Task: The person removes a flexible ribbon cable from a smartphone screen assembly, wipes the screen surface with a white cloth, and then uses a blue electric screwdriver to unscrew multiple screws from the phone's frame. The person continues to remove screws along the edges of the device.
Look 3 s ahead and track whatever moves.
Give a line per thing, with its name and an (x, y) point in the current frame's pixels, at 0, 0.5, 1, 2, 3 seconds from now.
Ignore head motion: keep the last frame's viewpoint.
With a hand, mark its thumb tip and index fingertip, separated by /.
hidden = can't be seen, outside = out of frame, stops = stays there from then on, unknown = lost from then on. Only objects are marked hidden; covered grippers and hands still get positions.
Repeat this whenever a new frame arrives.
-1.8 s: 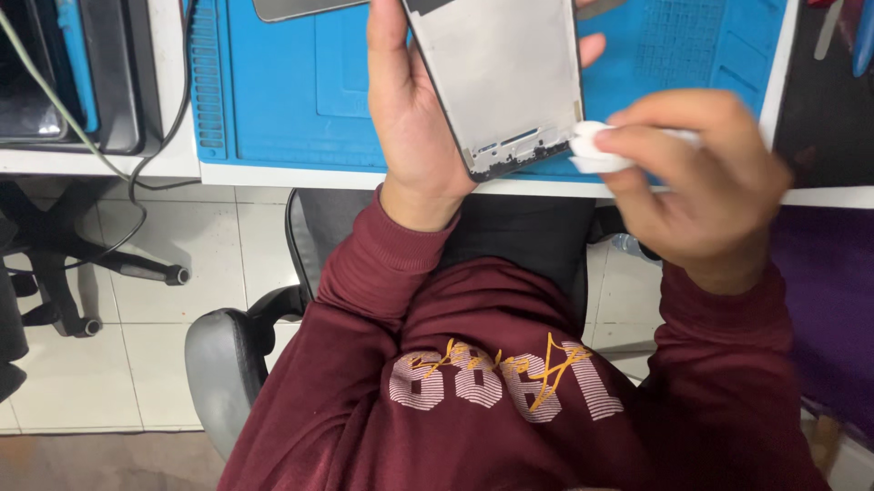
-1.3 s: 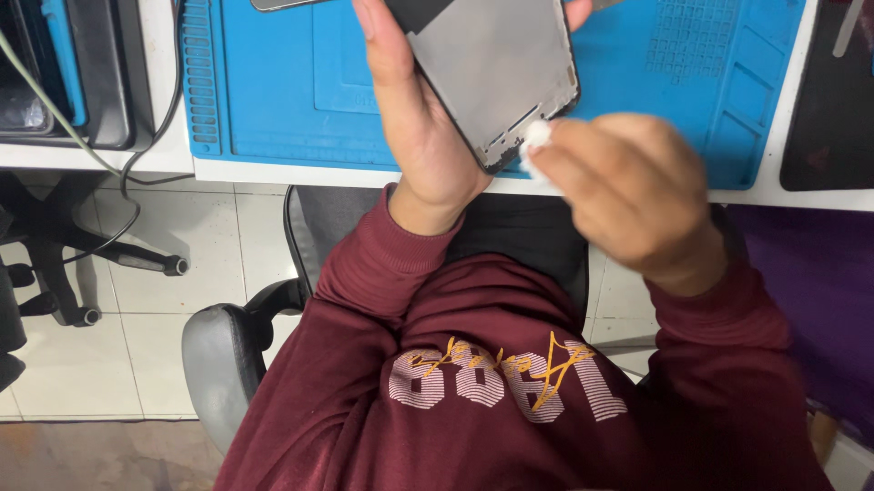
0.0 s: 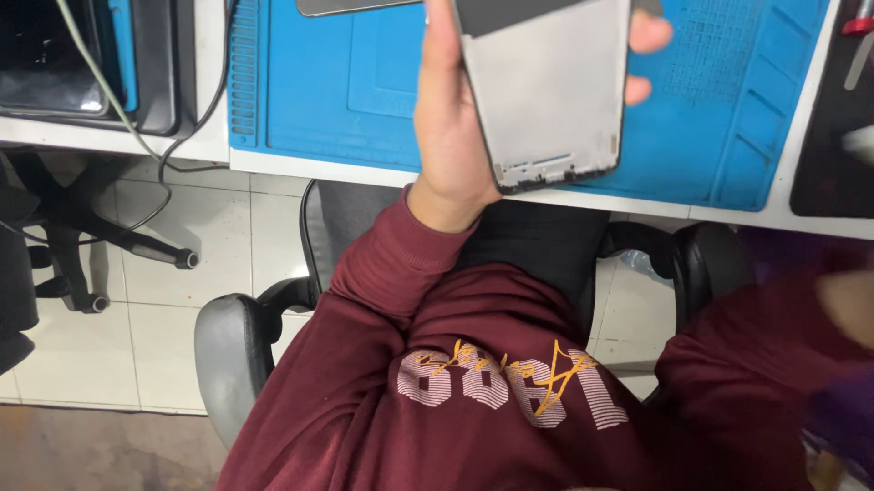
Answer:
black and silver phone frame: (544, 48) (602, 65) (632, 145) (656, 153) (653, 126)
left hand: (416, 0)/outside (506, 13)/outside (565, 64)/(699, 87) (612, 76)/(692, 67) (613, 60)/(670, 30)
right hand: (731, 232)/(739, 200) outside unknown

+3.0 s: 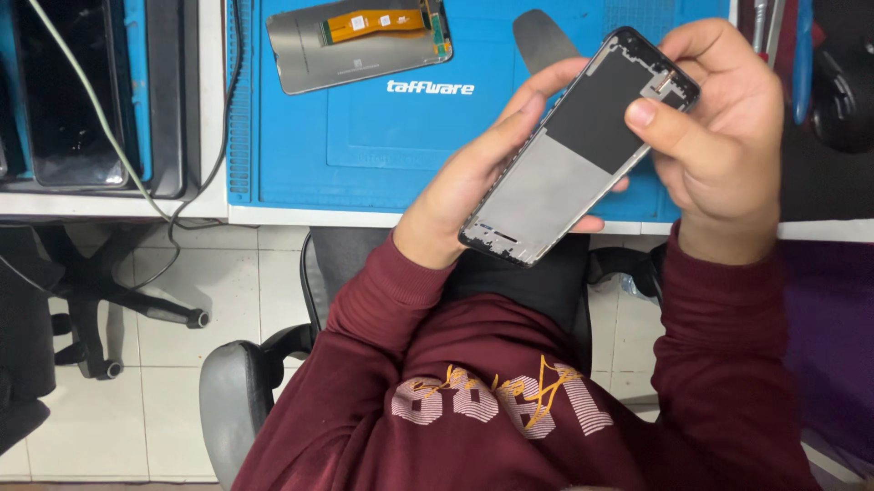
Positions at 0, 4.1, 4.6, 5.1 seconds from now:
black and silver phone frame: (579, 150) (591, 193) stops
blue electric screwdriver: hidden (650, 310) (837, 140) (777, 155)
phone screen panel with orange ribbon cable: (359, 42) (359, 42) (370, 46) (388, 53)
left hand: (529, 102)/(577, 73) (533, 355)/(532, 299) unknown
right hand: (642, 107)/(662, 66) (737, 326)/(645, 261) outside/(820, 108) (807, 115)/(774, 96)

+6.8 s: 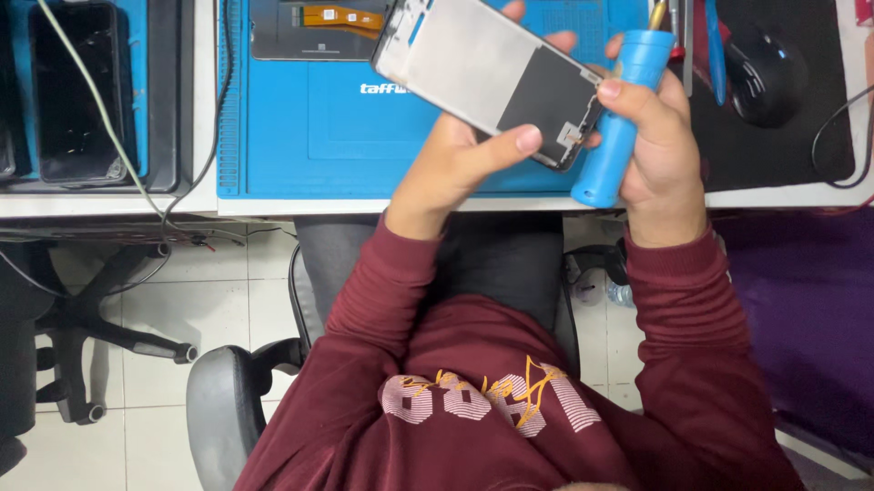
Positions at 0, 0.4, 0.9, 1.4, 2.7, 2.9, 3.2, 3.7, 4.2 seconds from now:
black and silver phone frame: (489, 71) (453, 87) (378, 73) (364, 69) (411, 76) (410, 109) (398, 114) (413, 142) (411, 139)
blue electric screwdriver: (623, 116) (602, 111) (584, 132) (590, 163) (618, 164) (611, 160) (609, 184) (606, 214) (580, 248)
left hand: (534, 138)/(511, 27) (498, 132)/(492, 39) (429, 81)/outside (403, 69)/outside (452, 73)/(419, 11) (455, 105)/(427, 69) (372, 119)/(359, 91) (369, 152)/(339, 117) (439, 206)/(447, 189)
right hand: (612, 87)/(614, 49) (578, 86)/(590, 46) (588, 96)/(574, 56) (581, 162)/(579, 72) (637, 141)/(604, 79) (624, 137)/(594, 79) (619, 161)/(583, 104) (600, 206)/(559, 151) (572, 248)/(523, 209)

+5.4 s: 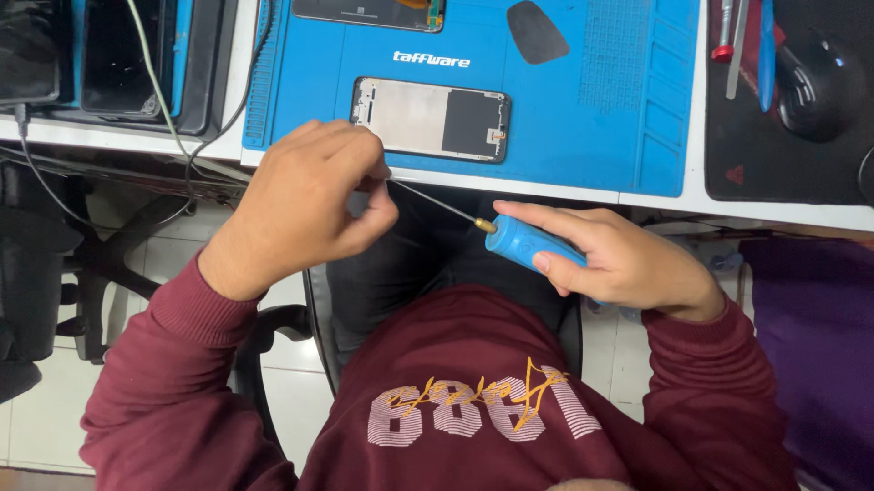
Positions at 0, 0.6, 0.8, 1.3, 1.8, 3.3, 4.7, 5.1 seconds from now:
black and silver phone frame: (430, 120) (430, 120) (430, 120) (430, 120) (430, 120) (430, 120) (449, 69) outside
blue electric screwdriver: (544, 251) (603, 211) (612, 174) (628, 114) (607, 95) (616, 144) (591, 159) (631, 113)
left hand: (376, 188)/(361, 177) (236, 174)/(232, 197) (282, 199)/(278, 206) (307, 79)/(304, 90) (335, 21)/(330, 35) (303, 184)/(299, 196) (462, 109)/(429, 41) (504, 62)/outside
right hand: (540, 259)/(500, 205) (594, 206)/(567, 149) (610, 158)/(587, 105) (635, 79)/(618, 42) (608, 69)/(594, 36) (599, 121)/(584, 92) (604, 122)/(562, 95) (644, 78)/(604, 62)

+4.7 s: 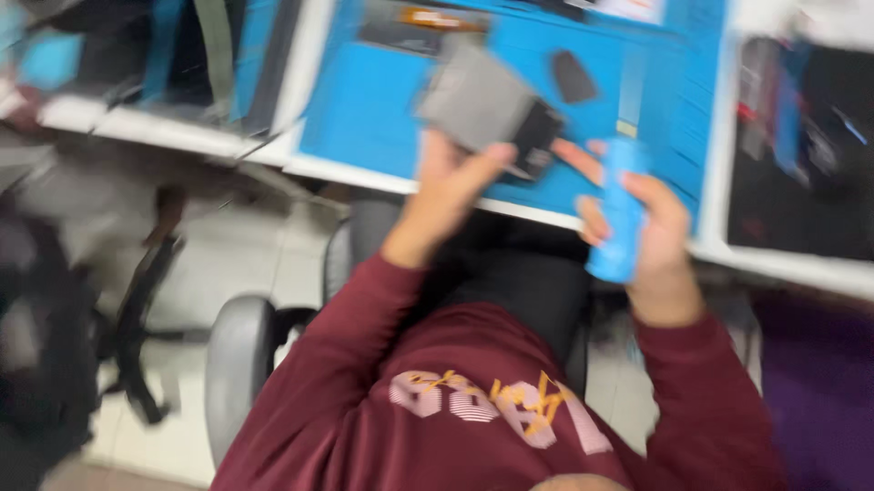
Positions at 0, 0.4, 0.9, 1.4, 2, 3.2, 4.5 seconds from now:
black and silver phone frame: (489, 109) (548, 40) (502, 73) (434, 68) (424, 80) (406, 94) (411, 66)
blue electric screwdriver: (619, 207) (659, 168) (658, 222) (603, 228) (564, 220) (567, 206) (574, 198)
left hand: (503, 149)/(477, 85) (547, 112)/(517, 14) (530, 90)/(566, 51) (453, 55)/(498, 38) (460, 60)/(472, 20) (472, 50)/outside (477, 35)/outside
right hand: (634, 175)/(595, 145) (675, 138)/(638, 120) (688, 195)/(646, 148) (649, 181)/(578, 167) (589, 189)/(539, 187) (593, 169)/(537, 171) (596, 161)/(547, 157)

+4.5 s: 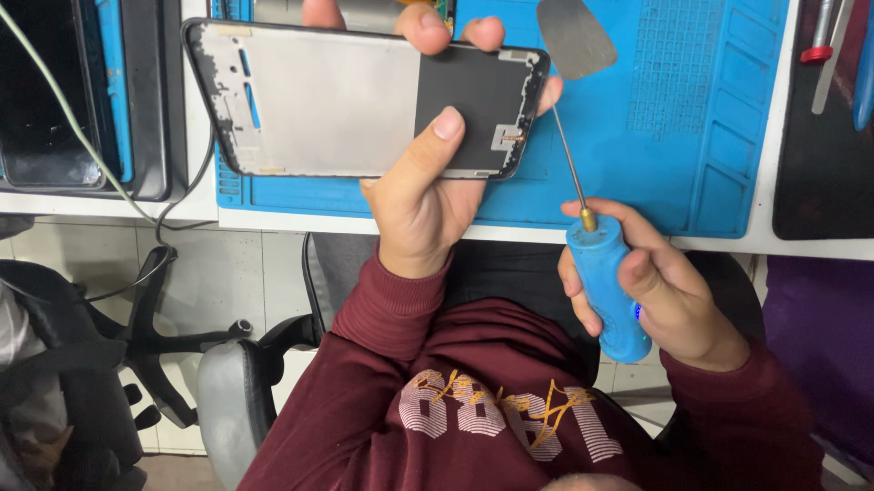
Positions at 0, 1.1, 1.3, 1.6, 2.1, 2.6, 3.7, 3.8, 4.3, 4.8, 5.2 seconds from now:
black and silver phone frame: (369, 102) (373, 104) (372, 108) (375, 126) (377, 172) (342, 206) (375, 227) (371, 234) (356, 241) stops
blue electric screwdriver: (608, 286) (609, 292) (609, 295) (626, 308) (612, 346) (585, 372) (575, 363) (575, 362) (571, 362) (566, 356) (569, 353)
left hand: (461, 118)/outside (460, 124)/outside (456, 132)/outside (462, 155)/(338, 7) (379, 226)/(401, 109) (344, 253)/(421, 167) (474, 235)/(407, 154) (474, 236)/(407, 159) (470, 227)/(375, 188) stops
right hand: (640, 255)/(565, 210) (637, 265)/(566, 216) (639, 268)/(566, 216) (657, 289)/(582, 230) (642, 347)/(578, 277) (606, 362)/(549, 296) (609, 350)/(546, 286) (610, 347)/(546, 283) (604, 341)/(537, 285) (600, 334)/(533, 278) (602, 331)/(535, 274)

